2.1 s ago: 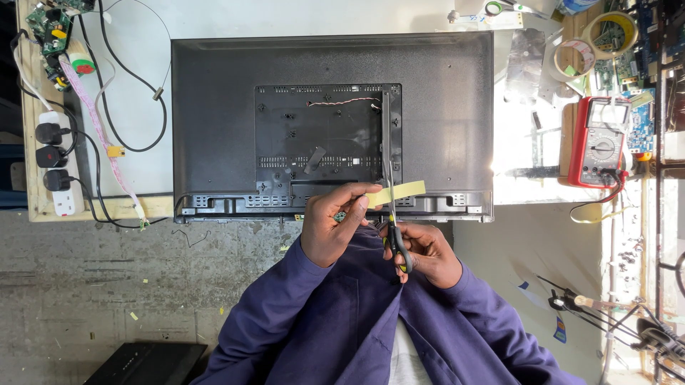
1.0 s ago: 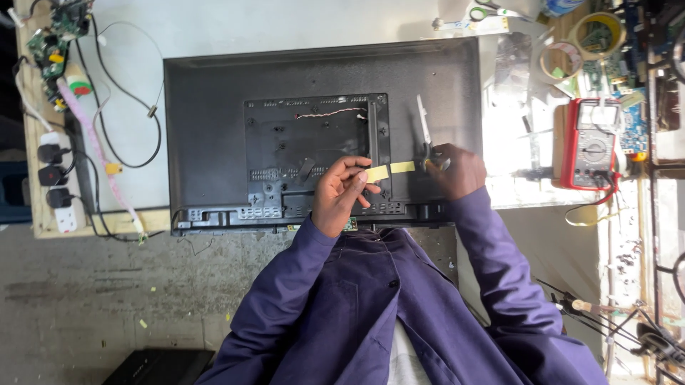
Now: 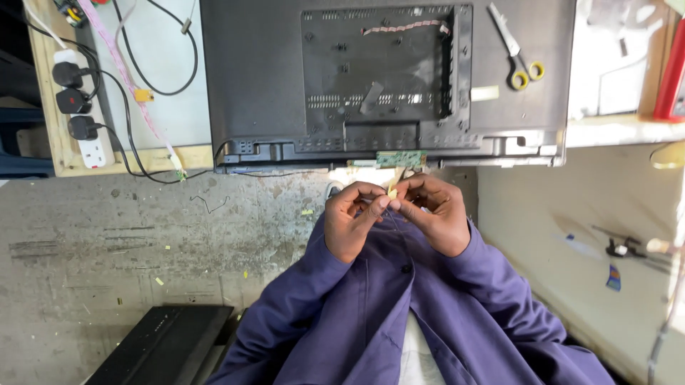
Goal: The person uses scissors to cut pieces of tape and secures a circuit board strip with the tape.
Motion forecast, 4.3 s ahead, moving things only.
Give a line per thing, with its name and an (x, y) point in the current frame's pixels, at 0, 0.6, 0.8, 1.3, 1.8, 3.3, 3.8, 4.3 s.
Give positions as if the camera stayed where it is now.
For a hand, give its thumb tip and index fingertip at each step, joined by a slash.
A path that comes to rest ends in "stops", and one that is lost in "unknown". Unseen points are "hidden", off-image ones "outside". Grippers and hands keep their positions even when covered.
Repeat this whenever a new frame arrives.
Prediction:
black tape piece: (392, 194) (349, 207) (355, 205) (358, 200) (350, 209) (340, 205) (347, 202) (347, 201)
yellow tape backing paper: (394, 186) (449, 179) (516, 126) (510, 116) (481, 144) hidden hidden hidden
left hand: (389, 197)/(387, 193) (338, 209)/(339, 207) (345, 209)/(345, 207) (346, 207)/(346, 205) (339, 214)/(339, 213) (341, 181)/(339, 177) (355, 167)/(348, 163) (354, 163)/(348, 163)
right hand: (393, 200)/(397, 191) (449, 183)/(451, 187) (510, 136)/(509, 142) (507, 121)/(508, 124) (482, 157)/(477, 160) (410, 207)/(428, 201) (416, 164)/(456, 158) (419, 163)/(458, 151)

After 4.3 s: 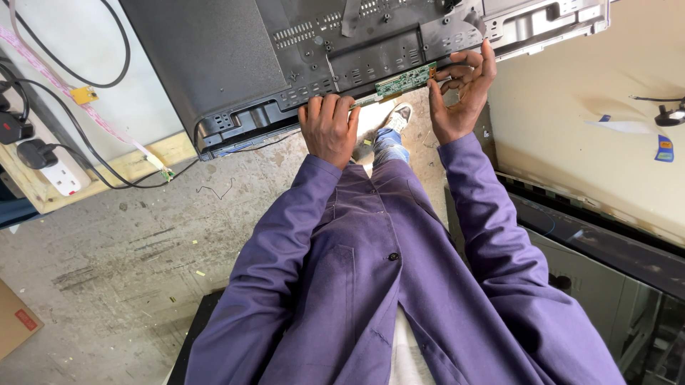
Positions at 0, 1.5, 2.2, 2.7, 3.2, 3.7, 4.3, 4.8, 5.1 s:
circuit board strip: (396, 86) (392, 92) (393, 86) (394, 85) (398, 83) (410, 76) (416, 81) (409, 103) (406, 106)
dark tape scrap: (475, 24) (481, 40) (472, 29) (471, 25) (482, 25) (480, 32) (484, 45) (498, 76) hidden
left hand: (356, 104)/(350, 106) (348, 108)/(343, 111) (345, 104)/(343, 112) (349, 101)/(343, 112) (349, 100)/(345, 111) (399, 79)/(394, 66) (405, 78)/(405, 84) (409, 101)/(410, 110) (408, 108)/(406, 114)
right hand: (435, 78)/(486, 45) (434, 83)/(493, 58) (432, 75)/(483, 48) (430, 74)/(482, 46) (431, 71)/(489, 43) (434, 72)/(493, 46) (439, 80)/(496, 53) (451, 105)/(489, 89) (444, 110)/(424, 93)

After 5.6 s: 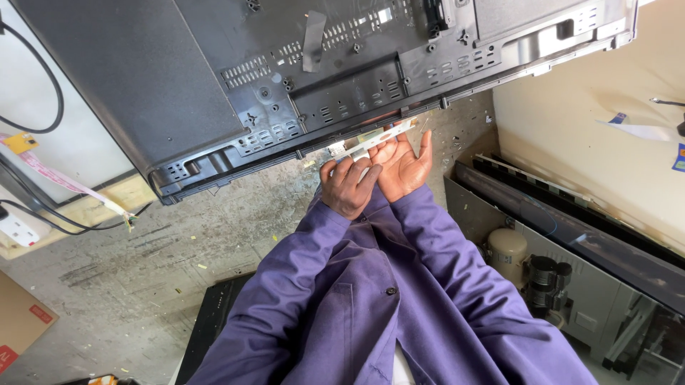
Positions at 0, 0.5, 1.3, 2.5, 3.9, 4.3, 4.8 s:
dark tape scrap: hidden hidden (408, 142) (404, 121) hidden hidden hidden
left hand: (375, 167)/(377, 167) (369, 171)/(373, 174) (372, 170)/(373, 167) (346, 136)/(347, 142) (343, 127)/(341, 134) stops
right hand: (432, 134)/(395, 118) (426, 130)/(394, 120) (429, 166)/(408, 153) (389, 117)/(411, 118) (395, 114)/(415, 121) (400, 113)/(410, 122) (406, 116)/(411, 120)

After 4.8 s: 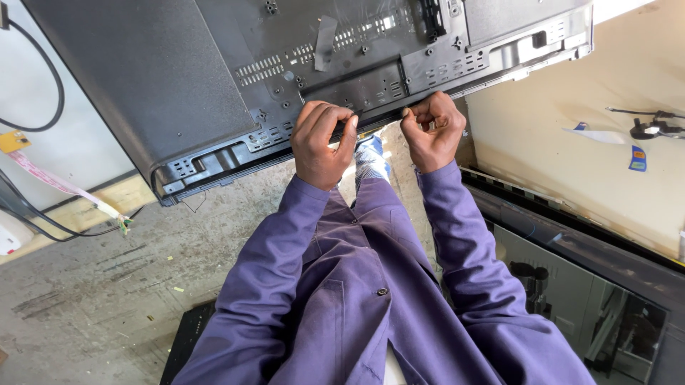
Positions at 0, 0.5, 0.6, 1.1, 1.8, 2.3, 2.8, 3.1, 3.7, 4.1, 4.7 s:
black tape piece: hidden hidden hidden hidden hidden (371, 109) (374, 99) (370, 133) (363, 184) (356, 186) (358, 187)
circuit board strip: (369, 128) (368, 127) (368, 127) (371, 129) (401, 136) (414, 126) (419, 112) (393, 123) (359, 137) (372, 147) (381, 145)
dark tape scrap: hidden hidden hidden (442, 100) (549, 117) (610, 43) hidden hidden hidden hidden hidden
left hand: (353, 114)/(352, 121) (352, 114)/(352, 120) (352, 113)/(352, 120) (354, 114)/(353, 121) (366, 117)/(363, 124) (365, 108)/(362, 113) (367, 102)/(359, 107) (340, 118)/(334, 119) (357, 179)/(353, 182) (352, 182)/(345, 188) (351, 184)/(349, 188)
right hand: (408, 112)/(413, 116) (405, 116)/(412, 122) (406, 118)/(413, 125) (450, 101)/(453, 105) (560, 124)/(557, 118) (612, 41)/(612, 45) (656, 4)/outside (619, 23)/(630, 9) (408, 145)/(403, 115) (400, 153)/(396, 138) (417, 155)/(408, 139)

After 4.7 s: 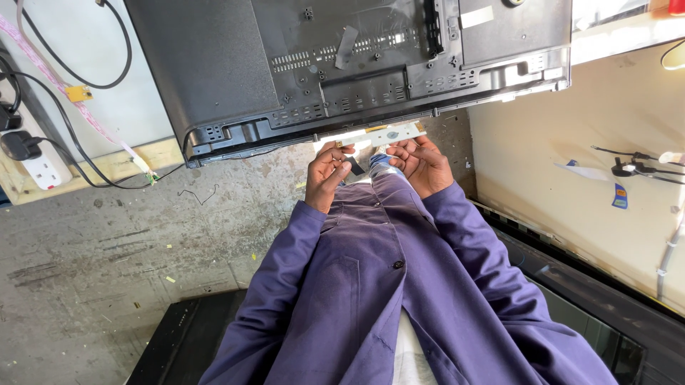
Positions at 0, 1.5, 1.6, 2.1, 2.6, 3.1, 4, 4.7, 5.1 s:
black tape piece: (355, 166) (347, 139) (345, 141) (345, 140) (391, 127) (398, 129) (388, 128) (395, 128) (401, 130)
circuit board strip: (380, 136) (375, 112) (379, 116) (381, 118) (393, 117) stops
left hand: (349, 161)/(348, 167) (348, 152)/(345, 155) (346, 145)/(345, 146) (344, 141)/(345, 143) (387, 126)/(388, 130) (393, 126)/(392, 132) (386, 126)/(382, 132) (393, 126)/(389, 133) (398, 127)/(395, 133)
right hand: (410, 151)/(404, 137) (394, 118)/(420, 108) (393, 119)/(421, 108) (404, 121)/(425, 117) (399, 120)/(421, 117) stops

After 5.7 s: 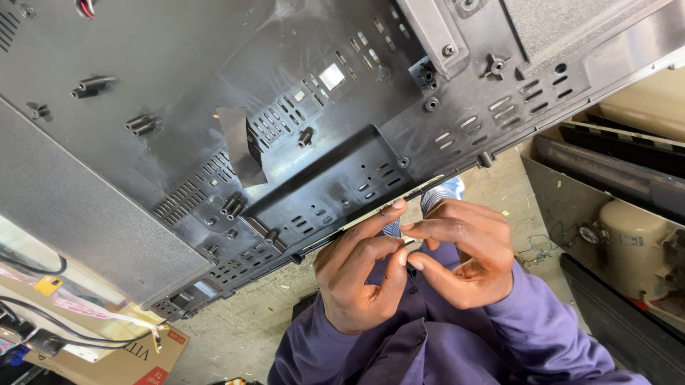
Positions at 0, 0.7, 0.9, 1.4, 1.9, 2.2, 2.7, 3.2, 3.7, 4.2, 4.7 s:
black tape piece: (410, 244) (419, 227) (442, 217) (442, 200) (444, 188) (444, 202) (442, 187) (445, 183) (455, 186) (457, 181) (457, 179)
left hand: (398, 245)/(400, 246) (396, 243)/(410, 225) stops
right hand: (410, 252)/(409, 230) (436, 231)/(431, 231) (461, 226)/(462, 222) (457, 208)/(471, 206) (449, 190)/(464, 193) (451, 207)/(465, 206) (444, 193)/(457, 196) (442, 186)/(456, 192) (443, 185)/(459, 190) (439, 183)/(469, 184) (438, 177)/(491, 190)

